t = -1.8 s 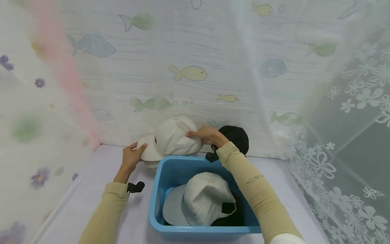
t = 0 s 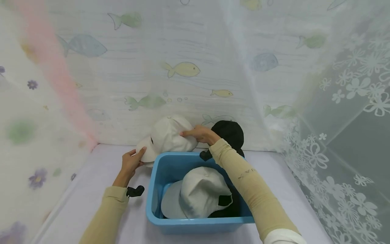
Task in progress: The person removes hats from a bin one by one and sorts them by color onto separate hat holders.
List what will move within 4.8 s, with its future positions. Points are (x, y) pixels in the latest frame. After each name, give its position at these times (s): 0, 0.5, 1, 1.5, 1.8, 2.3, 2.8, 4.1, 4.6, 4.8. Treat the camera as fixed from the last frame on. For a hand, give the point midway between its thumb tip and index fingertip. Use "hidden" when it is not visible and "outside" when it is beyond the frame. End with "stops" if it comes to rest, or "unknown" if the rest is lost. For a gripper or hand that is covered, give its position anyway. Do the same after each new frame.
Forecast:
left hand: (142, 149) (135, 151) (138, 144) (149, 141) (159, 151) (182, 167) (190, 170) (205, 175) stops
right hand: (185, 133) (190, 129) (196, 131) (209, 160) (211, 172) (219, 187) (228, 195) (241, 197) stops

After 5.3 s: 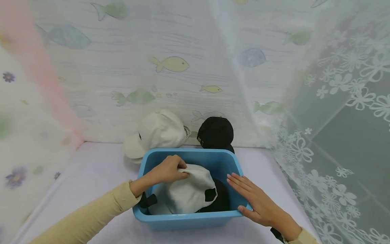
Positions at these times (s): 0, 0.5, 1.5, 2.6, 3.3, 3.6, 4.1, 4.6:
white baseball cap: (186, 189) (186, 188) (176, 145) (155, 108) (160, 122) (160, 123) (159, 121) (155, 123)
left hand: (188, 175) (188, 168) (170, 117) (151, 84) (158, 106) (158, 106) (152, 103) (128, 113)

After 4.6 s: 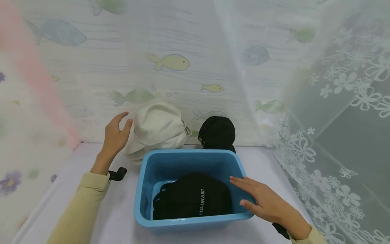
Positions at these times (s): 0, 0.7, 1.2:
left hand: (128, 115) (114, 136) (115, 144)
right hand: (230, 189) (171, 122) (170, 118)

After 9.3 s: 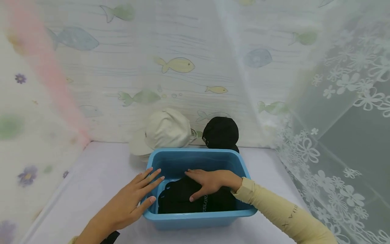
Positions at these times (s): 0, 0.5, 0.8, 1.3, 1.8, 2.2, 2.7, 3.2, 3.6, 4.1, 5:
black cap with Colorado lettering: (197, 200) (197, 200) (197, 200) (196, 204) (194, 202) (193, 198) (193, 197) (193, 196) (193, 198) (192, 202) (198, 192)
right hand: (186, 184) (183, 190) (177, 194) (172, 200) (175, 197) (194, 192) (196, 195) (196, 190) (188, 191) (172, 196) (187, 187)

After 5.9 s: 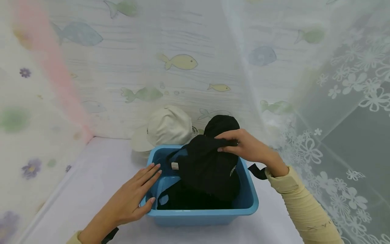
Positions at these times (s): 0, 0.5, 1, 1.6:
black cap with Colorado lettering: (210, 166) (219, 137) (225, 118) (226, 131)
right hand: (213, 149) (231, 119) (235, 104) (224, 113)

